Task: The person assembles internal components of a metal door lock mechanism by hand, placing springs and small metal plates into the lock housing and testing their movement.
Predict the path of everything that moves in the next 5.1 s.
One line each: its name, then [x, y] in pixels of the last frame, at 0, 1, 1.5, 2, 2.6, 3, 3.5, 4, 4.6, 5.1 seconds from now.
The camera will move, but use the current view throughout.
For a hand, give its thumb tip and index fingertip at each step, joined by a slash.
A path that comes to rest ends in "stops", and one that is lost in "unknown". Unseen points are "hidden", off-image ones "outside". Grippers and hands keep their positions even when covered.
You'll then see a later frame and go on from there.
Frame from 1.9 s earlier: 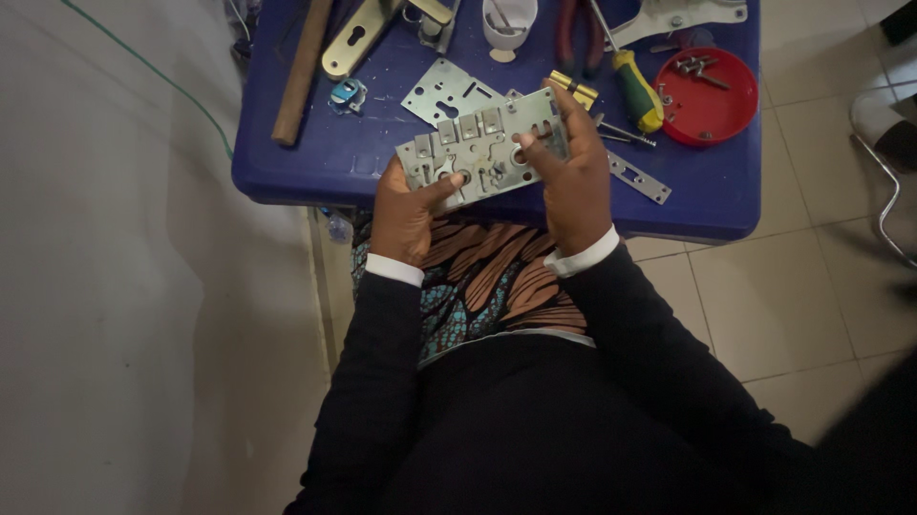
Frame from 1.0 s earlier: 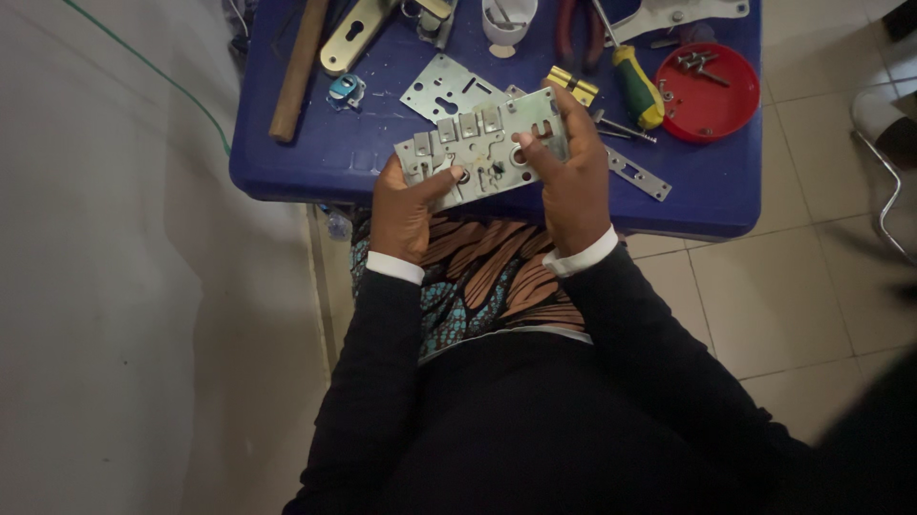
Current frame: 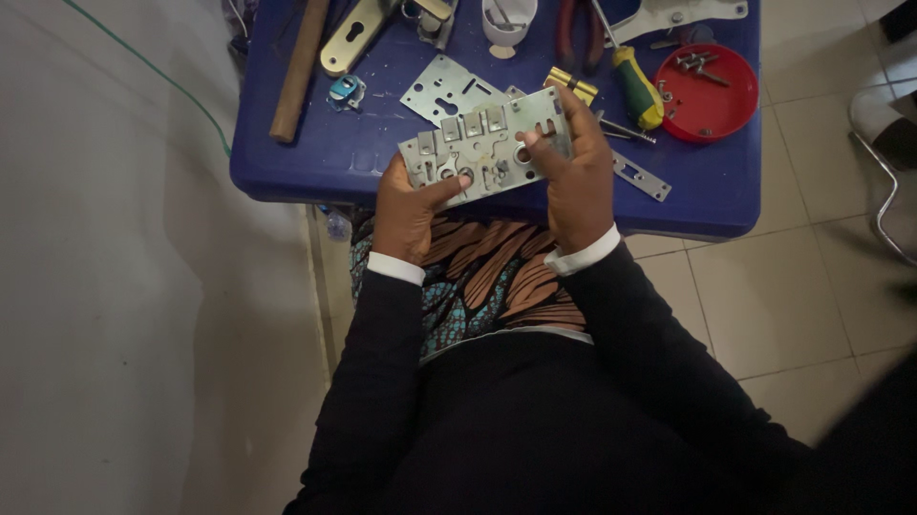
small slotted metal plate with spring: [494, 173] [494, 176] [492, 174] [499, 172] [494, 173] [495, 172] [493, 169] [492, 170] [489, 167] [508, 152]
right hand: [529, 137]/[550, 87] [526, 138]/[552, 79] [527, 137]/[554, 77] [531, 138]/[549, 85] [507, 176]/[551, 77] [505, 177]/[552, 62] [515, 166]/[520, 135] [507, 161]/[509, 169] [494, 167]/[505, 169] [510, 158]/[522, 155]

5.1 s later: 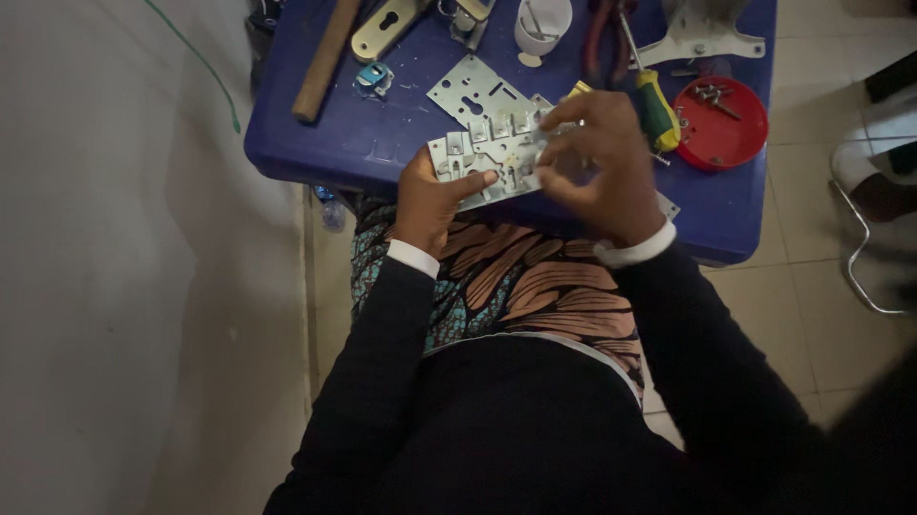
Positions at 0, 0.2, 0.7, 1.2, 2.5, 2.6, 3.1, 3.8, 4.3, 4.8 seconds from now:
silver lock housing with four bolts: [506, 154] [508, 152] [468, 119] [461, 120] [471, 133] [471, 133] [470, 138] [480, 136] [475, 144] [475, 144]
small slotted metal plate with spring: [542, 163] [585, 145] [615, 152] [659, 150] [613, 157] [613, 158] [592, 147] [573, 132] [532, 160] [515, 183]
left hand: [491, 176]/[470, 145] [490, 177]/[473, 145] [451, 146]/[433, 116] [446, 140]/[430, 108] [446, 147]/[434, 119] [443, 144]/[432, 122] [442, 152]/[392, 103] [442, 152]/[403, 109] [503, 179]/[498, 154] [509, 188]/[511, 184]
right hand: [543, 169]/[556, 167] [624, 137]/[619, 138] [634, 153]/[629, 138] [684, 144]/[680, 134] [618, 161]/[612, 153] [623, 162]/[616, 155] [596, 155]/[598, 137] [578, 140]/[577, 124] [557, 164]/[553, 159] [530, 187]/[524, 182]

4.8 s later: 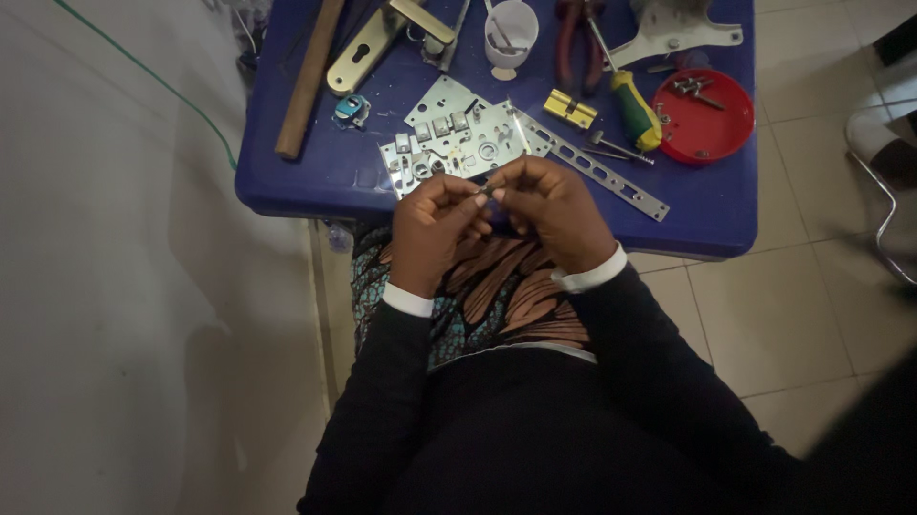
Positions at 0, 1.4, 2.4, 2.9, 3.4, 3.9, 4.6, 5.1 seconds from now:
small slotted metal plate with spring: [484, 190] [494, 200] [455, 143] [456, 137] [456, 141] [456, 123] [443, 124] [447, 126]
left hand: [479, 196]/[481, 192] [484, 208]/[484, 206] [450, 154]/[446, 146] [456, 165]/[456, 151] [453, 148]/[449, 140] [456, 140]/[446, 126] [444, 148]/[428, 120] [450, 148]/[437, 114]
right hand: [499, 193]/[493, 188] [512, 202]/[495, 153] [462, 161]/[461, 150] [465, 149]/[463, 152] [463, 150]/[462, 155] [469, 125]/[467, 126] [456, 136]/[456, 145] [459, 137]/[461, 147]

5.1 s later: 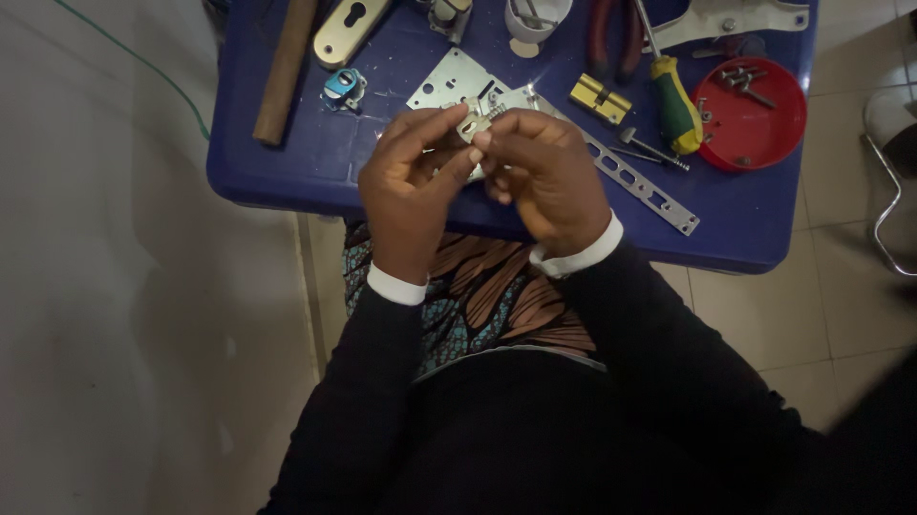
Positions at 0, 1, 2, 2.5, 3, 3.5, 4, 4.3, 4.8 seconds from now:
small slotted metal plate with spring: [474, 122] [471, 116] [446, 149] [458, 152] stops
left hand: [477, 149]/[464, 107] [472, 133]/[467, 98] [449, 160]/[436, 144] [464, 165]/[448, 146] [464, 161]/[449, 148] [467, 161]/[452, 149] [467, 156]/[454, 146] [466, 159]/[451, 143] [464, 163]/[452, 144]
right hand: [488, 135]/[489, 147] [484, 140]/[473, 144] [512, 156]/[505, 127] [504, 156]/[505, 131] [501, 166]/[504, 126] [501, 171]/[502, 114] stops

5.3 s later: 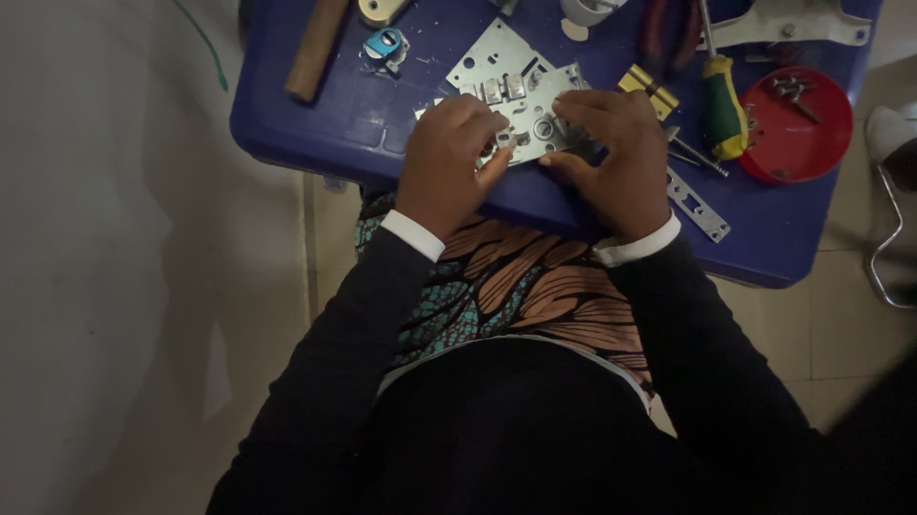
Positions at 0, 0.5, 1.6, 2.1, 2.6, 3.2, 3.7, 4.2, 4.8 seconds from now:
silver lock housing with four bolts: [509, 123] [509, 122] [513, 123] [513, 127] [515, 126] [518, 124] [516, 126] [526, 134] [526, 134]
left hand: [510, 146]/[501, 127] [512, 148]/[504, 126] [516, 151]/[507, 133] [511, 158]/[503, 138] [510, 157]/[489, 143] [506, 160]/[497, 146] [504, 160]/[494, 147] [481, 115]/[480, 89] [356, 143]/[405, 53]
right hand: [544, 164]/[559, 106] [543, 159]/[559, 107] [539, 162]/[538, 135] [535, 163]/[538, 124] [535, 176]/[516, 153] [550, 180]/[529, 145] [553, 177]/[525, 156] [587, 180]/[596, 112] [736, 175]/[694, 125]

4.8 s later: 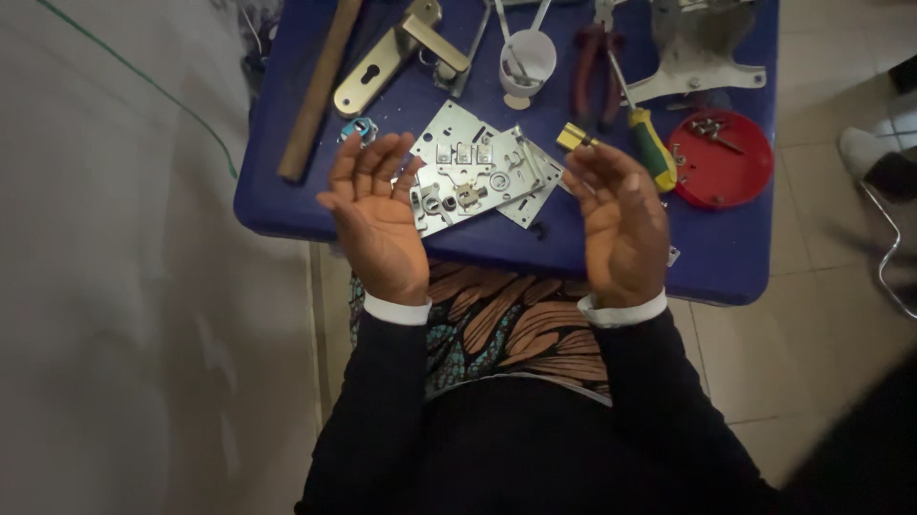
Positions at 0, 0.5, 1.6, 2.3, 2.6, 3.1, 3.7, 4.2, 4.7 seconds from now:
silver lock housing with four bolts: [468, 182] [468, 182] [461, 170] [473, 168] [470, 159] [475, 160] stops
small slotted metal plate with spring: [467, 195] [467, 195] [464, 179] [473, 177] [473, 171] [478, 170] stops
left hand: [322, 202]/[359, 135] [399, 195]/[420, 153] [369, 182]/[367, 160] [348, 174]/[366, 148] [351, 159]/[368, 124] [360, 160]/[375, 125] [376, 157]/[379, 122] stops
right hand: [635, 178]/[601, 146] [632, 176]/[595, 159] [515, 204]/[546, 131] [521, 204]/[557, 129] [516, 202]/[554, 126] [517, 205]/[556, 127] stops

